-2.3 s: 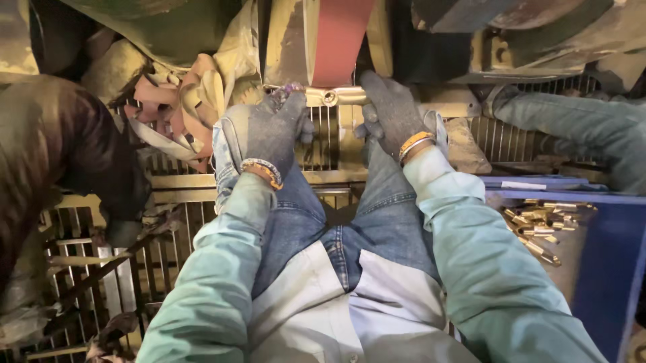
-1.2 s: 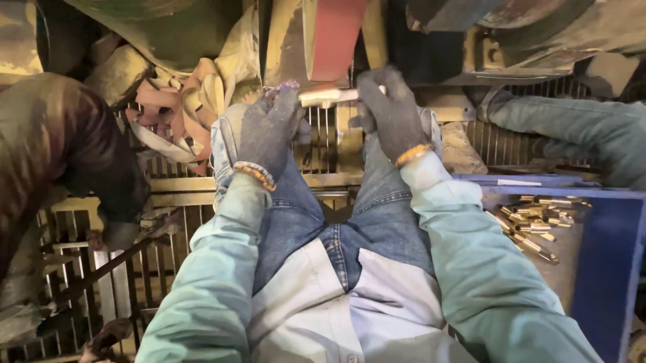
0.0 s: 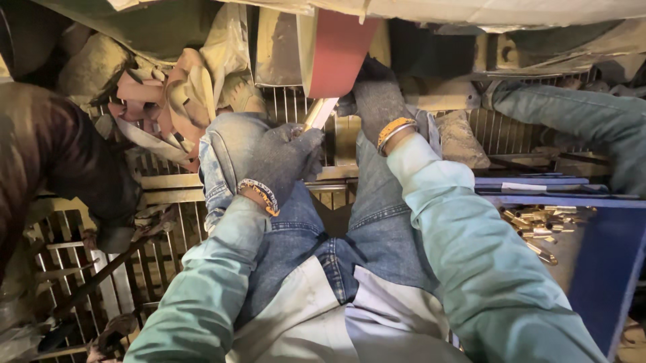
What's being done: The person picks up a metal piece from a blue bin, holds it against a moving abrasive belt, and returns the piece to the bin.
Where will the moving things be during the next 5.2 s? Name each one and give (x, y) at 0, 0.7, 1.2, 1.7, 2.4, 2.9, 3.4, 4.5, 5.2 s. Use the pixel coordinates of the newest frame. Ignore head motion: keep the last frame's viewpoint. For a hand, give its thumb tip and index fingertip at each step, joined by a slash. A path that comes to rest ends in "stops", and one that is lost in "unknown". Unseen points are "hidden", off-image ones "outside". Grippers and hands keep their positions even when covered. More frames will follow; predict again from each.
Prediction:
brass cylindrical fitting: (325, 107) (341, 100) (367, 155) (392, 150) (348, 125) (330, 111) (330, 109) (340, 111) (340, 114)
left hand: (318, 133)/(318, 148) (318, 139)/(317, 128) (326, 183)/(318, 148) (359, 238)/(363, 214) (305, 138)/(312, 132) (304, 118)/(308, 124) (299, 115)/(300, 109) (307, 131)/(308, 112) (304, 137)/(301, 107)
right hand: (348, 66)/(341, 64) (367, 72)/(354, 72) (395, 175)/(383, 142) (414, 145)/(381, 137) (371, 128)/(363, 113) (356, 117)/(350, 103) (351, 109)/(343, 100) (369, 112)/(359, 98) (372, 123)/(366, 99)

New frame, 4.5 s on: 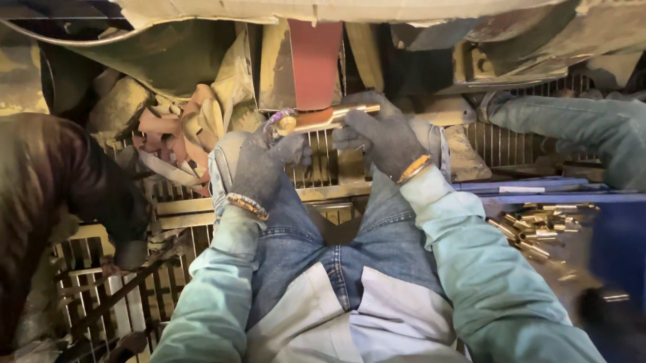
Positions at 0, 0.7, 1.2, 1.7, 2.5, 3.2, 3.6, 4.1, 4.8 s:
brass cylindrical fitting: (327, 118) (326, 120) (324, 120) (322, 119) (319, 117) (329, 115) (335, 125) (331, 149) (336, 166)
left hand: (297, 137)/(298, 121) (294, 142)/(292, 116) (297, 133)/(300, 122) (295, 125)/(301, 136) (295, 122)/(301, 125) (305, 124)/(311, 127) (314, 122)/(316, 135) (311, 153)/(318, 132) (310, 160)/(317, 147)
right hand: (354, 117)/(345, 106) (355, 126)/(349, 105) (346, 131)/(340, 120) (338, 127)/(332, 114) (354, 138)/(333, 118) (363, 109)/(359, 106) (355, 150)/(347, 139) (362, 164)/(365, 142) (341, 201)/(341, 175)

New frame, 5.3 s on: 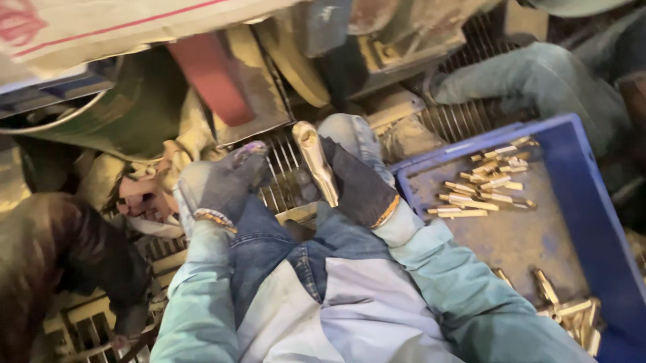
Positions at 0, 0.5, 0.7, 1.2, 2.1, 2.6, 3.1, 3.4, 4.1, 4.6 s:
brass cylindrical fitting: (316, 163) (442, 163) (479, 187) (473, 199) (473, 199) (473, 199) hidden hidden hidden hidden
brass cylindrical fitting: hidden hidden hidden hidden hidden (485, 190) (282, 144) (272, 132) (259, 133) (260, 128)
left hand: (258, 156)/(265, 157) (258, 154)/(263, 147) (261, 155)/(265, 152) (260, 154)/(260, 146) (263, 151)/(266, 146) (265, 153)/(275, 154) (249, 159)/(254, 143) (238, 151)/(246, 134) (237, 143)/(244, 141) (228, 145)/(236, 139)
right hand: (317, 168)/(310, 166) (415, 158)/(415, 155) (489, 181)/(478, 174) (515, 184)/(513, 178) (457, 270)/(459, 260) (501, 198)/(515, 190) (306, 162)/(302, 143) (296, 137)/(296, 117) (278, 120)/(286, 131) (282, 127)/(279, 114)

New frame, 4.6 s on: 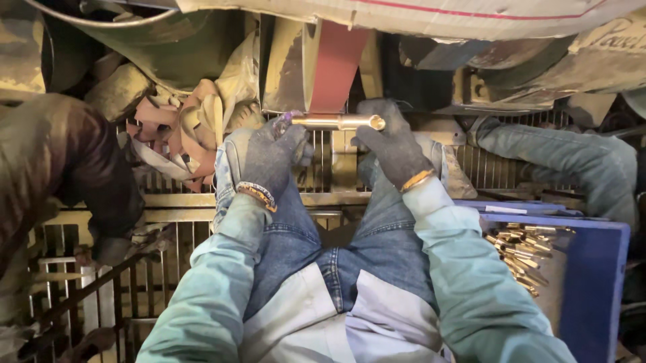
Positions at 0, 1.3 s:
left hand: (300, 128)/(306, 122) (293, 116)/(301, 127)
right hand: (363, 131)/(362, 115) (355, 118)/(343, 121)

